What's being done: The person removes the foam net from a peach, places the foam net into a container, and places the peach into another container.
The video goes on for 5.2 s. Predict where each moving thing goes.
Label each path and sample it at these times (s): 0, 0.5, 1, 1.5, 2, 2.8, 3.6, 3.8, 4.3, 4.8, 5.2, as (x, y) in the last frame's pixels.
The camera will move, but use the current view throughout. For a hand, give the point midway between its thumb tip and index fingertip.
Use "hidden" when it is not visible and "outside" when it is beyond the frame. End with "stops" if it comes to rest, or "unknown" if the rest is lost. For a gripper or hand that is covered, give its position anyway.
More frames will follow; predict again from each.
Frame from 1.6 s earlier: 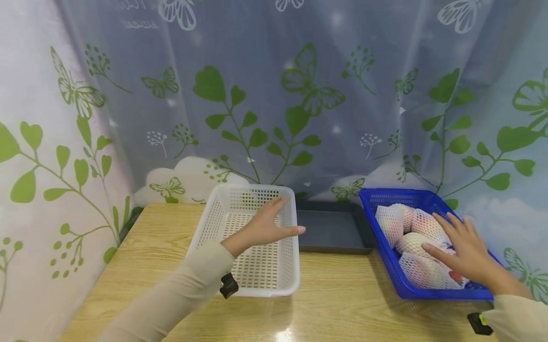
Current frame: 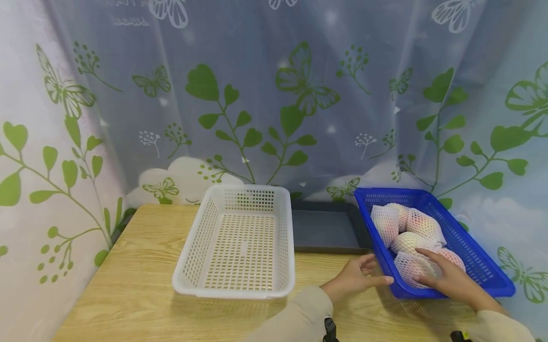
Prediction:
yellow-pink peach: (414, 270) (414, 269) (413, 269) (412, 269) (413, 269) (417, 266) (419, 250) (408, 245) (374, 248) (351, 252) (340, 259)
white foam net: (414, 270) (413, 269) (412, 269) (412, 269) (411, 269) (416, 266) (414, 249) (404, 245) (371, 248) (351, 252) (339, 259)
left hand: (378, 262) (386, 266) (387, 267) (389, 270) (389, 271) (390, 272) (380, 256) (372, 243) (361, 242) (340, 248) (329, 254)
right hand: (406, 259) (402, 263) (403, 265) (402, 265) (402, 264) (409, 258) (404, 242) (395, 238) (365, 239) (350, 247) (339, 256)

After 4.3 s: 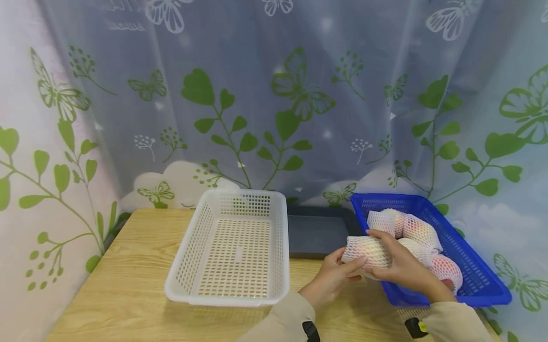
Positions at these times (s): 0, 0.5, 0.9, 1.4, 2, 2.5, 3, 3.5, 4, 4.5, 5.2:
yellow-pink peach: (369, 254) (347, 258) (335, 265) (330, 269) stops
white foam net: (366, 254) (346, 258) (334, 265) (329, 269) (328, 267) (327, 267) (330, 268) stops
left hand: (357, 247) (336, 254) (325, 260) (320, 263) (317, 261) (316, 259) (317, 255) (323, 246) (305, 228) (272, 226) (263, 229)
right hand: (360, 245) (345, 253) (335, 262) (329, 263) (327, 260) (329, 259) (334, 255) (340, 247) (357, 241) (377, 242) (383, 245)

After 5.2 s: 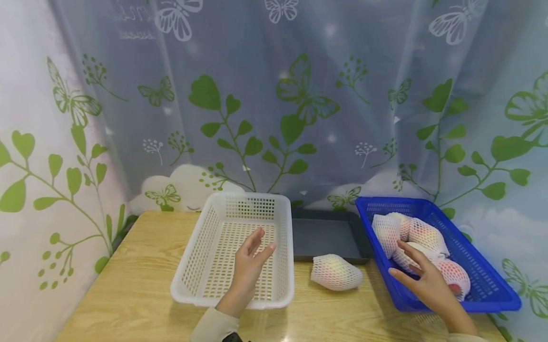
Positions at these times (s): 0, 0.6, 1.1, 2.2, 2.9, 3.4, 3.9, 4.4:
yellow-pink peach: (334, 273) (334, 273) (334, 273) (333, 270) (337, 270) (340, 263) (338, 252) (335, 242)
white foam net: (336, 273) (336, 273) (336, 273) (333, 270) (337, 270) (341, 263) (338, 252) (335, 242)
left hand: (267, 232) (296, 231) (324, 240) (325, 259) (329, 260) (332, 252) (329, 241) (308, 228)
right hand: (388, 248) (372, 243) (354, 250) (331, 263) (336, 264) (341, 257) (338, 245) (334, 235)

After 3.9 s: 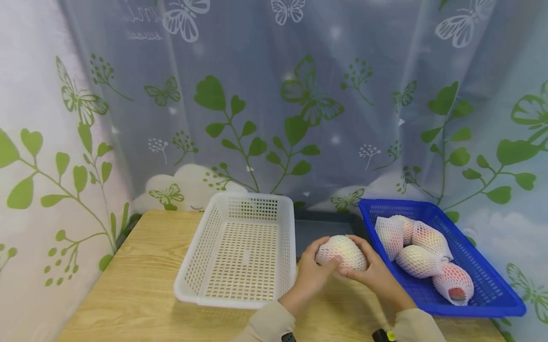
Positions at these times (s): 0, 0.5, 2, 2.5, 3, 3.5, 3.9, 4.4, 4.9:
yellow-pink peach: (341, 254) (338, 244) (327, 249) (322, 247) (306, 240) (283, 236) (259, 242) (242, 254) (236, 260)
white foam net: (341, 254) (338, 244) (331, 250) (328, 248) (327, 243) (330, 232) (329, 223) (320, 235) (317, 245)
left hand: (332, 242) (311, 230) (314, 243) (310, 241) (299, 235) (279, 231) (258, 235) (242, 245) (236, 251)
right hand: (340, 247) (337, 237) (332, 242) (338, 238) (339, 233) (341, 223) (341, 218) (330, 229) (328, 240)

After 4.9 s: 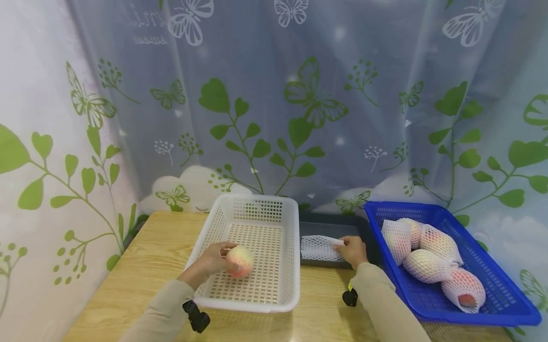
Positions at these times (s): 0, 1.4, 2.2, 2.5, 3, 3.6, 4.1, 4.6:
left hand: (240, 252) (239, 252) (237, 245) (240, 240) (261, 235) (303, 237) (339, 244) (371, 257)
right hand: (333, 242) (334, 239) (334, 233) (335, 225) (349, 214) (396, 214) (424, 229) (423, 238)

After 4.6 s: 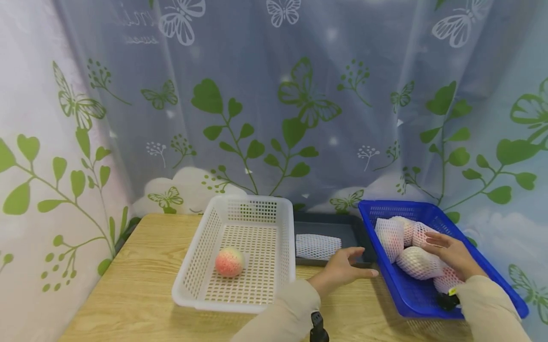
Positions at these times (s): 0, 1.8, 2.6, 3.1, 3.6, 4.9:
yellowish peach in foam net: (419, 262) (414, 265) (413, 263) (417, 257) (420, 245) (396, 244)
left hand: (365, 255) (390, 278) (390, 278) (389, 278) (390, 279) (367, 245)
right hand: (416, 236) (402, 253) (403, 255) (409, 247) (413, 238) (389, 234)

